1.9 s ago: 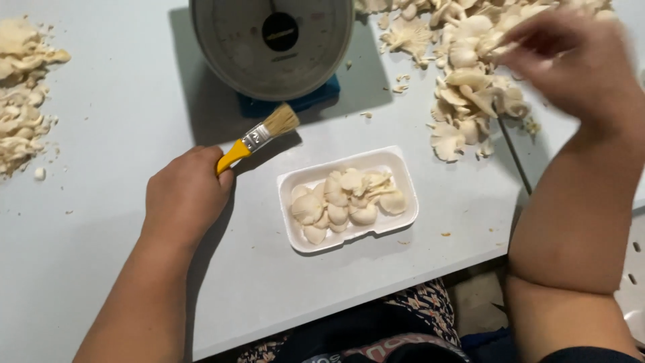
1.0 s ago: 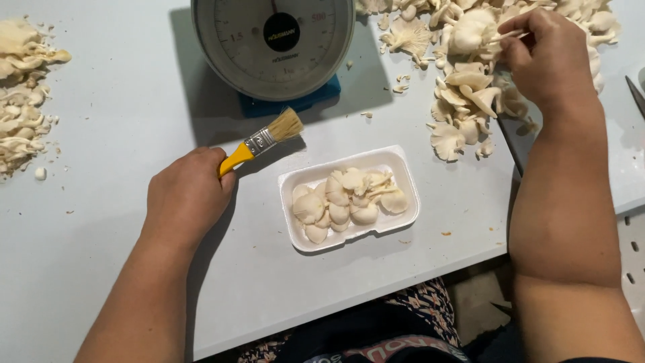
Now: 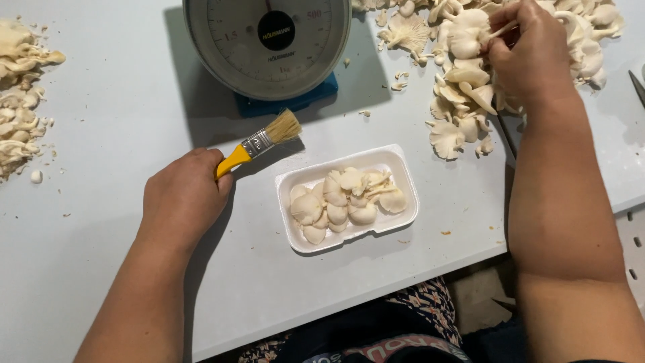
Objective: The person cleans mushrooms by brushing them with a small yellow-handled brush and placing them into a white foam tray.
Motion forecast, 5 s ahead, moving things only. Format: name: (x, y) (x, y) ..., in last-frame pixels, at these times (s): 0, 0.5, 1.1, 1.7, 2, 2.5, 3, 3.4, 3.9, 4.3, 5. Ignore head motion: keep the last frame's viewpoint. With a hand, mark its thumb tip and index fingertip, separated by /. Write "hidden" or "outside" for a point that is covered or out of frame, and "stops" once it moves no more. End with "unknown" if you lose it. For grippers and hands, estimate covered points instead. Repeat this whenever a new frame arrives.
yellow-handled brush: (254, 145) (253, 145) (255, 146) (255, 146) (254, 146) (256, 147) (256, 146) (256, 146) (256, 146) (260, 147) (288, 146)
long-stemmed oyster mushroom: (469, 33) (467, 22) (515, 20) (517, 17) (525, 19) (529, 29) (527, 15) (527, 11) (465, 23) (414, 33) (347, 112)
left hand: (219, 176)/(219, 183) (220, 176)/(221, 183) (219, 177)/(218, 186) (219, 177)/(220, 185) (218, 177)/(219, 186) (220, 177)/(219, 185) (220, 177)/(220, 185) (220, 177)/(219, 185) (219, 176)/(219, 183) (219, 177)/(220, 186) (252, 173)/(248, 176)
right hand: (492, 41)/(492, 28) (490, 25)/(495, 24) outside outside outside/(561, 10) outside/(576, 6) outside outside outside (436, 59)/(439, 54) (365, 117)/(366, 106)

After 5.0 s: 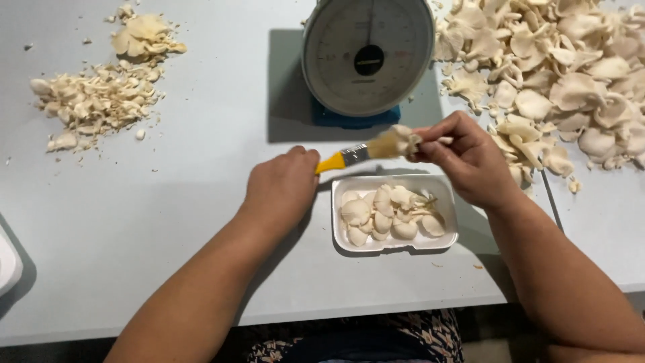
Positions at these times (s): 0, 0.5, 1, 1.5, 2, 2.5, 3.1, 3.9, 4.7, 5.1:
yellow-handled brush: (351, 156) (354, 155) (328, 143) (464, 152) (406, 155) (354, 155) (351, 157) (375, 150) (385, 142) (366, 138)
long-stemmed oyster mushroom: (406, 139) (409, 147) (373, 219) (469, 250) (425, 239) (377, 236) stops
large fan-shaped oyster mushroom: (467, 86) (467, 86) (467, 86) (467, 86) (467, 86) (467, 86) (481, 92) (478, 104) (413, 133) (418, 131)
left hand: (315, 172)/(309, 174) (306, 172)/(308, 172) (285, 159)/(291, 164) (410, 153)/(425, 162) (364, 167)/(365, 168) (318, 171)/(316, 176) (318, 176)/(314, 178) (341, 173)/(337, 172) (339, 154)/(335, 157) (332, 165)/(327, 161)
right hand: (427, 144)/(429, 135) (429, 150)/(431, 142) (393, 224)/(390, 221) (476, 258)/(464, 240) (461, 247)/(436, 237) (428, 238)/(417, 217) (481, 97)/(481, 92) (514, 98)/(510, 83) (440, 132)/(434, 121) (447, 129)/(441, 117)

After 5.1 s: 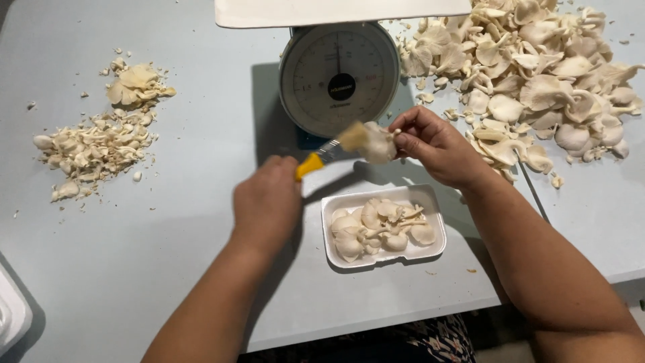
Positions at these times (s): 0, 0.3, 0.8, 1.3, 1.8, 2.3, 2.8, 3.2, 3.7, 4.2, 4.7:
yellow-handled brush: (326, 154) (320, 161) (336, 169) (332, 165) (335, 167) (332, 168) (335, 170) (312, 161) (331, 176) (311, 169) (311, 172)
large fan-shaped oyster mushroom: (376, 142) (381, 136) (375, 126) (374, 132) (374, 144) (375, 150) (389, 143) (392, 142) (376, 157) (355, 211) (342, 222)
left hand: (297, 182)/(292, 179) (289, 190)/(284, 184) (298, 195)/(298, 192) (298, 191)/(295, 190) (298, 190)/(296, 192) (296, 193)/(293, 192) (300, 191)/(296, 192) (280, 189)/(278, 187) (303, 199)/(300, 201) (283, 190)/(280, 198) (286, 192)/(278, 198)
right hand: (398, 137)/(392, 127) (404, 131)/(401, 120) (396, 135)/(401, 122) (394, 144)/(404, 132) (397, 150)/(402, 136) (396, 150)/(399, 137) (410, 131)/(410, 124) (410, 136)/(414, 127) (391, 150)/(396, 139) (368, 210)/(376, 199) (357, 226)/(361, 211)

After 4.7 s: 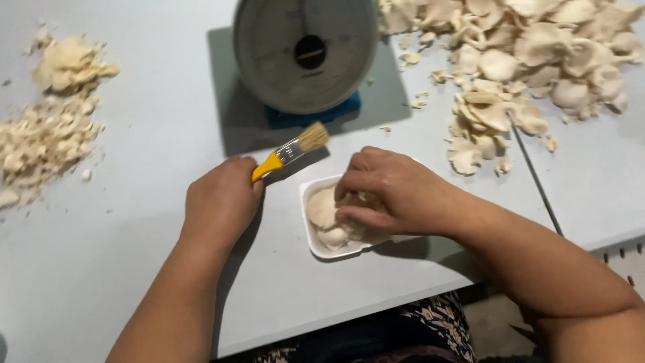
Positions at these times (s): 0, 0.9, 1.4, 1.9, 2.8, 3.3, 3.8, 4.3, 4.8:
yellow-handled brush: (286, 153) (285, 153) (286, 154) (320, 163) (297, 146) (283, 153) (287, 155) (287, 157) (298, 158)
frilly-edged oyster mushroom: (464, 156) (464, 156) (465, 154) (382, 135) (371, 167) (406, 187) stops
tiny cream mushroom piece: (502, 166) (502, 166) (502, 166) (502, 166) (502, 166) (502, 166) (502, 166) (499, 164) (403, 212)
left hand: (260, 179)/(253, 185) (252, 182)/(248, 189) (254, 182)/(250, 188) (286, 184)/(283, 183) (250, 165)/(251, 173) (249, 180)/(242, 186) (251, 181)/(243, 188) (251, 183)/(244, 187) (258, 187)/(252, 191)
right hand: (340, 213)/(343, 196) (497, 131)/(498, 128) (473, 149)/(466, 143) (388, 133)/(388, 120) (385, 161)/(374, 150) (410, 179)/(411, 170) (535, 138)/(546, 142) (497, 166)/(522, 183) (403, 218)/(420, 221)

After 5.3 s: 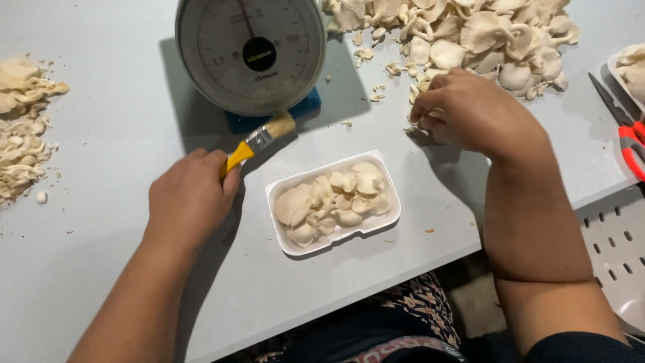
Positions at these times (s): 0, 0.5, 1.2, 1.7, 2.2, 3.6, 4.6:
yellow-handled brush: (256, 141) (269, 138) (272, 136) (297, 136) (286, 131) (232, 153) (293, 155)
small round-capped mushroom: (427, 121) (420, 111) (365, 108) (339, 114) (342, 119) hidden hidden
small curled mushroom: hidden hidden hidden hidden hidden (561, 42) (380, 96)
left hand: (234, 169)/(222, 183) (248, 163)/(234, 173) (250, 164)/(240, 172) (266, 163)/(260, 166) (257, 161)/(246, 166) (207, 186)/(197, 200) (265, 190)/(255, 190)
right hand: (426, 124)/(416, 123) (433, 114)/(430, 119) (382, 124)/(377, 109) (352, 120)/(334, 119) (360, 123)/(343, 127) (558, 43)/(559, 39) (386, 87)/(378, 79)

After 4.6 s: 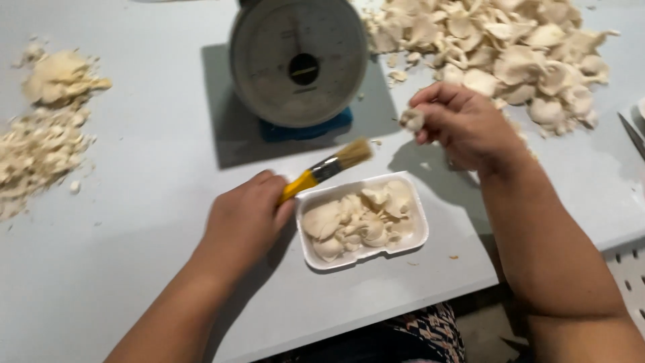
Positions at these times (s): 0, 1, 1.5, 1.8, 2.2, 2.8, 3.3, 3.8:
yellow-handled brush: (322, 170) (313, 162) (267, 151) (269, 156) (275, 162) stops
small curled mushroom: (412, 120) (381, 150) (370, 206) (372, 218) (374, 231) stops
left hand: (292, 203)/(281, 201) (286, 197)/(279, 195) (242, 187)/(237, 189) (244, 190)/(237, 192) (246, 195)/(236, 205) (247, 199)/(237, 208) stops
right hand: (421, 112)/(414, 103) (381, 149)/(379, 136) (366, 200)/(366, 197) (364, 212)/(372, 206) (446, 105)/(446, 101) (601, 72)/(608, 67) (508, 58)/(507, 50) (475, 57)/(478, 51)

